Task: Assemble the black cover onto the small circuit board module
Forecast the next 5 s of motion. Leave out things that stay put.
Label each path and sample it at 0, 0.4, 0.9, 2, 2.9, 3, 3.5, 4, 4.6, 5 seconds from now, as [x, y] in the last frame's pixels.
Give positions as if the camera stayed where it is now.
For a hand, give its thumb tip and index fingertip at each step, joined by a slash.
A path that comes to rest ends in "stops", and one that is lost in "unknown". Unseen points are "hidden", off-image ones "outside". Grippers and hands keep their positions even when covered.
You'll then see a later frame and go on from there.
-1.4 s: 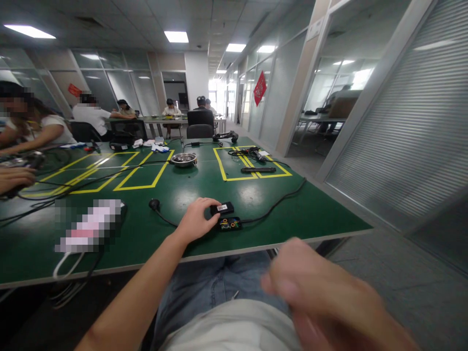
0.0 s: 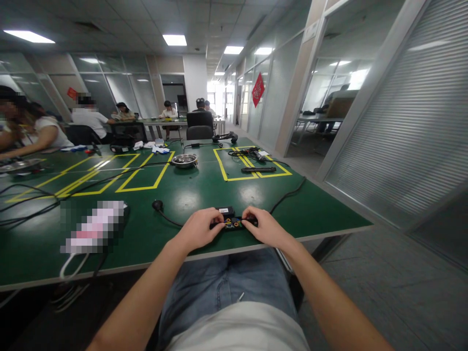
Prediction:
black plastic cover with white label: [224, 211] [224, 211] [222, 210] [234, 221] [223, 211] [223, 211] [223, 211] [219, 207] [234, 219] [222, 207]
left hand: [222, 225]/[222, 226] [222, 223]/[222, 227] [221, 213]/[225, 210] [230, 226]/[236, 223] [221, 222]/[220, 226] [222, 220]/[220, 224] [220, 218]/[222, 222] [216, 211]/[219, 206] [229, 226]/[234, 219] [216, 212]/[217, 208]

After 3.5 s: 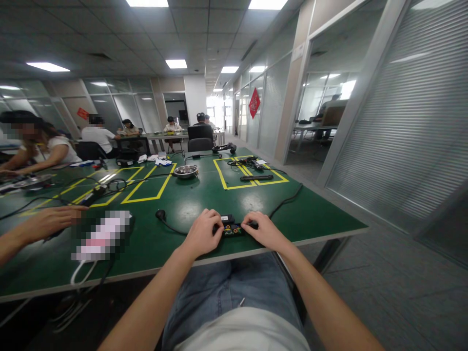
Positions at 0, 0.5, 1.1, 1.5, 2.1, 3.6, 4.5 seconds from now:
black plastic cover with white label: [224, 218] [220, 216] [234, 227] [222, 215] [223, 216] [235, 227] [235, 227]
left hand: [221, 226]/[223, 230] [218, 220]/[221, 215] [230, 234]/[235, 227] [217, 221]/[218, 216] [221, 230]/[222, 232] [233, 233]/[238, 227] [232, 234]/[238, 229]
right hand: [242, 225]/[243, 229] [244, 228]/[241, 227] [248, 232]/[242, 226] [243, 230]/[242, 229] [241, 227]/[241, 229] [247, 226]/[242, 224] [249, 229]/[244, 223]

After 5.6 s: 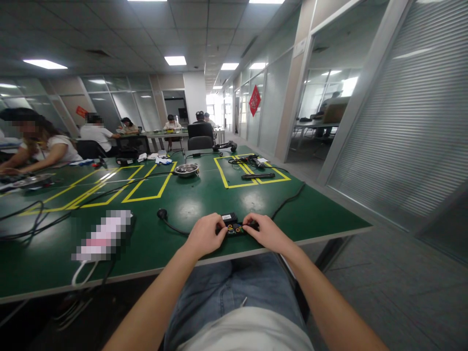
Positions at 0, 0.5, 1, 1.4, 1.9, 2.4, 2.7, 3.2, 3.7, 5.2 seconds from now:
black plastic cover with white label: [227, 217] [227, 217] [219, 215] [236, 225] [236, 225] [224, 213] [225, 216] [225, 216] [222, 215] [228, 216]
left hand: [223, 228]/[222, 232] [223, 227]/[223, 232] [218, 219]/[221, 215] [231, 231]/[238, 226] [234, 233]/[241, 227] [219, 219]/[223, 215] [224, 226]/[224, 229] [224, 227]/[223, 232] [221, 220]/[225, 216] [225, 229]/[224, 232]

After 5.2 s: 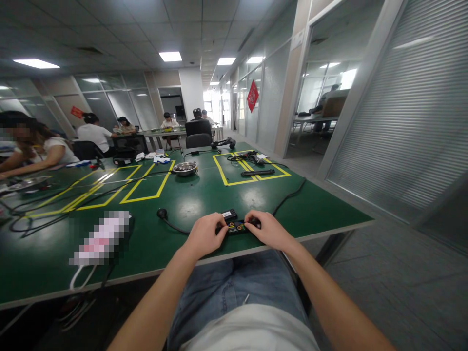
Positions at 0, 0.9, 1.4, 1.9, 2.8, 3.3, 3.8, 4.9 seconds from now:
black plastic cover with white label: [227, 214] [223, 214] [237, 224] [238, 224] [224, 216] [224, 214] [224, 215] [237, 225]
left hand: [225, 228]/[224, 231] [223, 218]/[228, 215] [235, 230]/[242, 226] [236, 229]/[242, 226] [223, 225]/[224, 228] [222, 225]/[221, 230] [219, 218]/[226, 215] [232, 231]/[238, 228]

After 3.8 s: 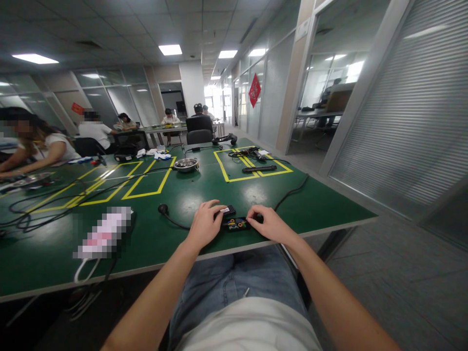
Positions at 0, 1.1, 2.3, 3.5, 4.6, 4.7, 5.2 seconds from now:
black plastic cover with white label: [225, 211] [239, 221] [227, 213] [227, 213] [239, 220] stops
left hand: [221, 214]/[227, 211] [234, 227]/[240, 223] [223, 223]/[221, 229] [218, 217]/[230, 210] [235, 226]/[239, 219] [236, 226]/[240, 221] [236, 229]/[241, 222]

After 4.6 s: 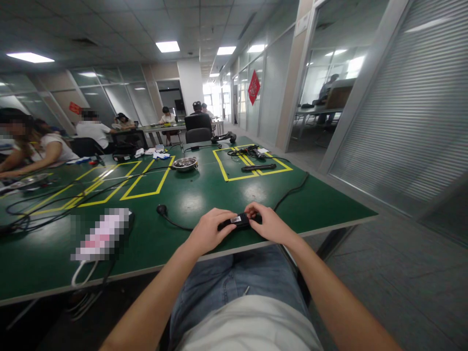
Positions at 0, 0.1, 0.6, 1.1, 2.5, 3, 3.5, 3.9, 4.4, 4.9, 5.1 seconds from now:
black plastic cover with white label: [238, 219] [238, 220] [239, 220] [227, 208] [225, 212] [225, 213] [227, 211] [240, 222] [235, 216] [227, 213] [227, 213]
left hand: [234, 225]/[239, 219] [235, 226]/[239, 221] [236, 229]/[240, 221] [224, 215]/[226, 209] [222, 223]/[222, 229] [220, 219]/[225, 217] [224, 215]/[227, 208] [234, 227]/[240, 223] [230, 222]/[234, 217] [223, 223]/[223, 226] [223, 225]/[224, 228]

